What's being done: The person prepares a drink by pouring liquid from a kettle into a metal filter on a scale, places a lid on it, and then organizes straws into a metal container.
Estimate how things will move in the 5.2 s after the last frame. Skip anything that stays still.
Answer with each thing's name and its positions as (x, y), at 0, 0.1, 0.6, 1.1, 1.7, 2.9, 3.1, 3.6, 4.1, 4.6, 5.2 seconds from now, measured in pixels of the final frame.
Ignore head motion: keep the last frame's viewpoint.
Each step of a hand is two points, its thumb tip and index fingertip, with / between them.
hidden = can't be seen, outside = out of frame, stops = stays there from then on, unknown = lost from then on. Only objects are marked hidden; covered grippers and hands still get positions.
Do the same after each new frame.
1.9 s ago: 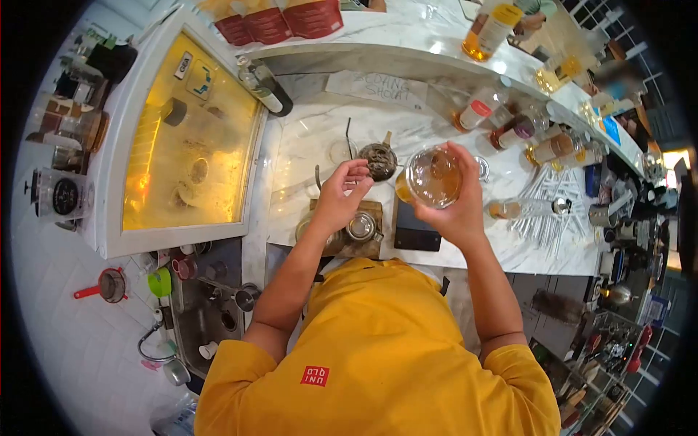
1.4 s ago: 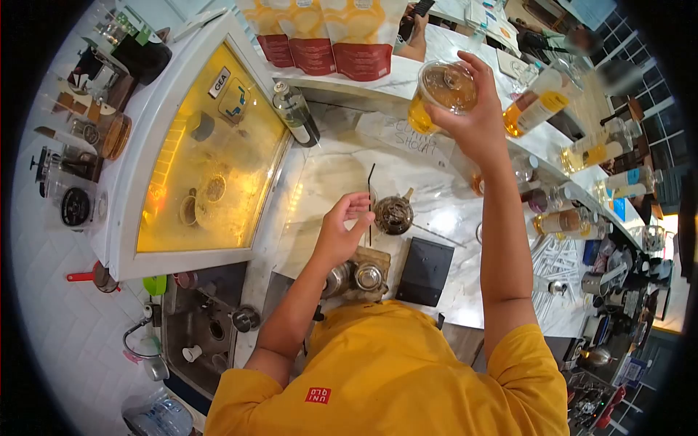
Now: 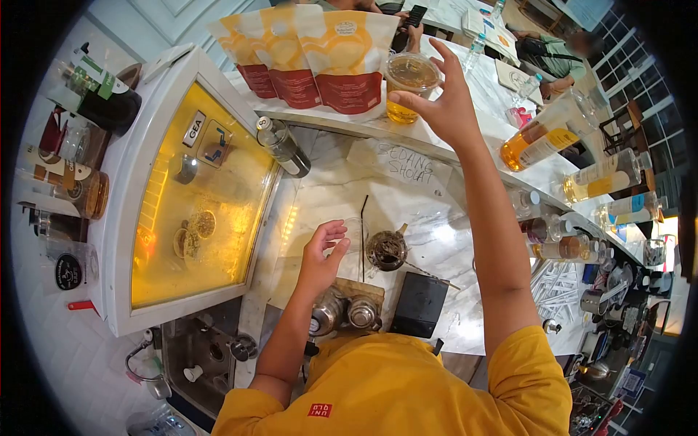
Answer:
yellow-label syrup bottle with grey cap: (545, 133) (545, 133) (545, 133) (534, 141) (375, 167) (311, 143) stops
left hand: (347, 241)/(342, 223) (350, 242)/(345, 224) (396, 238)/(395, 217) (404, 232)/(401, 211) (339, 221)/(343, 203) (277, 176)/(273, 156) (277, 175)/(272, 155) (277, 201)/(272, 182) (322, 283)/(320, 265) (379, 278)/(378, 264) (412, 324)/(413, 312)
right hand: (394, 92)/(431, 45) (420, 98)/(458, 56) (555, 133)/(580, 130) (523, 154)/(554, 132) (352, 194)/(385, 142) (293, 159)/(323, 134) (307, 161)/(328, 135) (321, 180)/(346, 158) (432, 300)/(445, 288) (432, 272)/(430, 264) (471, 333)/(484, 324)

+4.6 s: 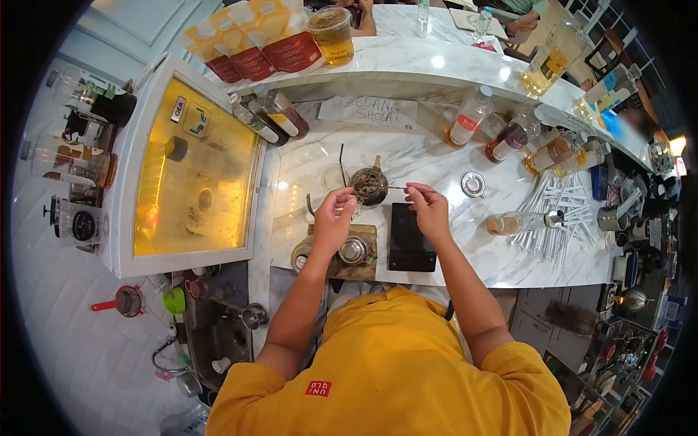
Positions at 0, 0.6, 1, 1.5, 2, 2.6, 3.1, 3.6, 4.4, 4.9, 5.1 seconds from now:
clear glass bottle with metal pourer: (521, 222) (521, 222) (521, 222) (522, 257) (464, 262) (343, 163) (316, 134) (286, 148) (280, 152) (282, 158) (282, 158)
left hand: (353, 201)/(351, 190) (394, 240)/(393, 228) (434, 262)/(437, 251) (446, 284)/(447, 269) (398, 297)/(397, 271) (273, 235)/(269, 215) (276, 216)/(273, 201) (272, 205)/(269, 194) (257, 225)/(254, 211) (223, 258)/(217, 238) (202, 272)/(197, 255)
right hand: (409, 190)/(407, 184) (471, 251)/(484, 240) (528, 220)/(548, 208) (539, 260)/(546, 248) (469, 286)/(479, 259) (321, 165)/(334, 144) (293, 128)/(306, 114) (263, 147)/(272, 133) (256, 154)/(269, 133) (250, 161)/(264, 123) (208, 152)/(217, 117)

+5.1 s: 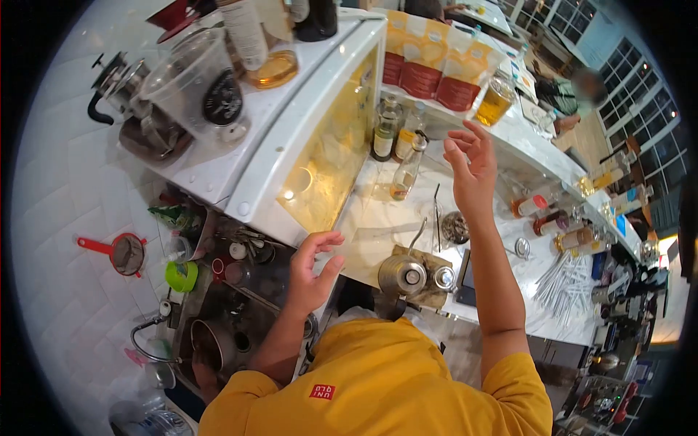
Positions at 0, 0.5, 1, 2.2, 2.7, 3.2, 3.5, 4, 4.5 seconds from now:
clear plastic cup with black logo: (202, 89) (202, 89) (202, 89) (482, 228) (551, 288) (507, 276) (498, 274) stops
left hand: (342, 257)/(336, 235) (238, 260)/(228, 241) (228, 240)/(216, 223) (368, 293)/(355, 264) (475, 301)/(478, 282) (484, 292)/(486, 276) (479, 287)/(480, 272) (487, 279)/(487, 263) (486, 276)/(486, 260)
right hand: (446, 143)/(461, 121) (322, 95)/(329, 69) (229, 121)/(256, 66) (445, 283)/(487, 198) (525, 308)/(559, 274) (495, 288)/(515, 269) (487, 286)/(506, 266) (492, 298)/(515, 268) (514, 253)/(515, 241)

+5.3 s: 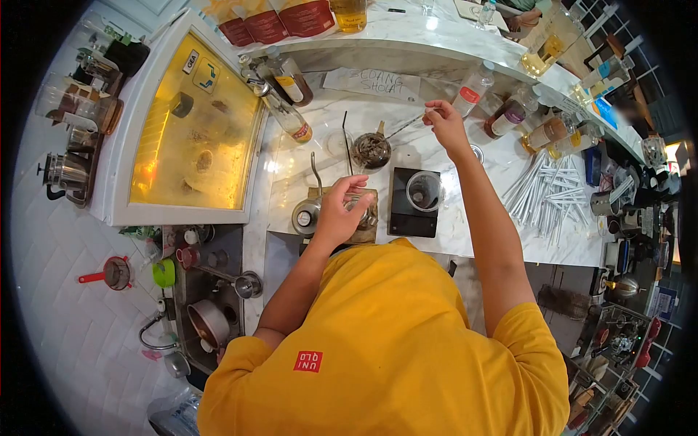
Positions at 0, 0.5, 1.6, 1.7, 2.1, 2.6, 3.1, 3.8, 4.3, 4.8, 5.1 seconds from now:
left hand: (369, 198)/(365, 179) (359, 196)/(354, 177) (302, 168)/(299, 162) (309, 169)/(305, 162) (309, 177)/(308, 168) (301, 181)/(299, 170) (320, 162)/(321, 160) (311, 168)/(309, 157) (288, 223)/(283, 208) (288, 278)/(281, 263) (255, 298)/(248, 287)
right hand: (426, 110)/(425, 105) (449, 124)/(456, 118) (364, 223)/(371, 209) (364, 222)/(370, 212) (372, 218)/(375, 217) (371, 218)/(374, 215) (371, 218)/(373, 221) (370, 219)/(374, 219) (371, 246)/(380, 234) (365, 277)/(368, 268) (326, 289)/(329, 281)

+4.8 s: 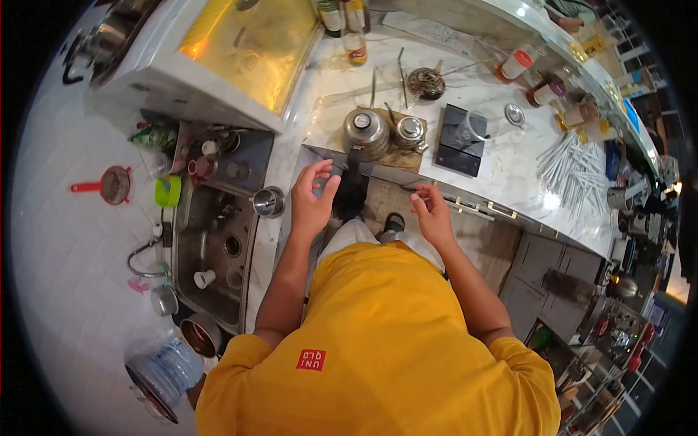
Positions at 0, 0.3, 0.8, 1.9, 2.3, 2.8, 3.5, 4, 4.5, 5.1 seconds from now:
metal drip filter cup: (268, 202) (268, 202) (268, 202) (253, 219) (284, 216) (414, 177) (493, 118) (488, 117) stops
left hand: (337, 178)/(330, 162) (287, 202)/(280, 189) (239, 239)/(235, 230) (243, 241)/(242, 232) (264, 228)/(265, 215) (352, 185)/(352, 168) (442, 156)/(440, 141) (439, 119)/(437, 109) (441, 112)/(441, 102) (424, 92)/(421, 82)
right hand: (412, 197)/(415, 189) (365, 208)/(368, 201) (267, 224)/(261, 194) (254, 236)/(242, 199) (280, 239)/(279, 219) (403, 201)/(414, 176) (489, 129)/(499, 103) (481, 129)/(495, 102) (480, 127)/(496, 99) (508, 104)/(527, 86)

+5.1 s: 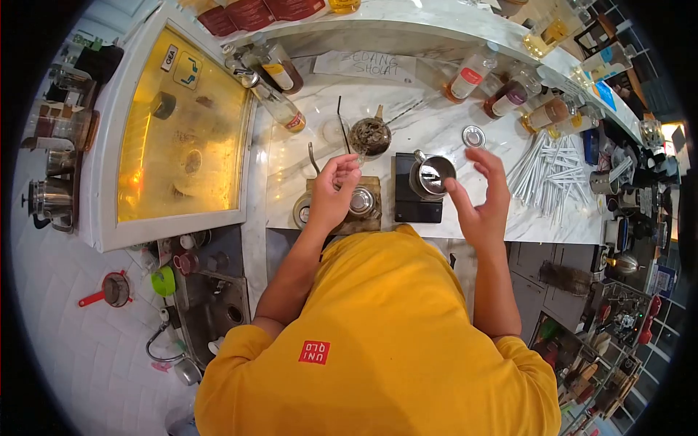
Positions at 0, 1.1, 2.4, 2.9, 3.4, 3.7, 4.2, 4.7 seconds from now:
small steel gooseneck kettle: (360, 202) (357, 202) (477, 235) (488, 216) (490, 208) (498, 206) (496, 207) (506, 204)
left hand: (358, 172)/(355, 158) (323, 213)/(320, 197) (397, 216)/(389, 177) (434, 209)/(420, 153) (434, 206)/(427, 151) (435, 205)/(430, 153) (434, 200)/(429, 154) (433, 200)/(429, 154)
right hand: (447, 182)/(470, 151) (367, 208)/(370, 224) (498, 249)/(483, 259) (505, 223)/(493, 236) (503, 213)/(503, 237) (513, 213)/(514, 237) (509, 213)/(515, 238) (519, 213)/(522, 237)

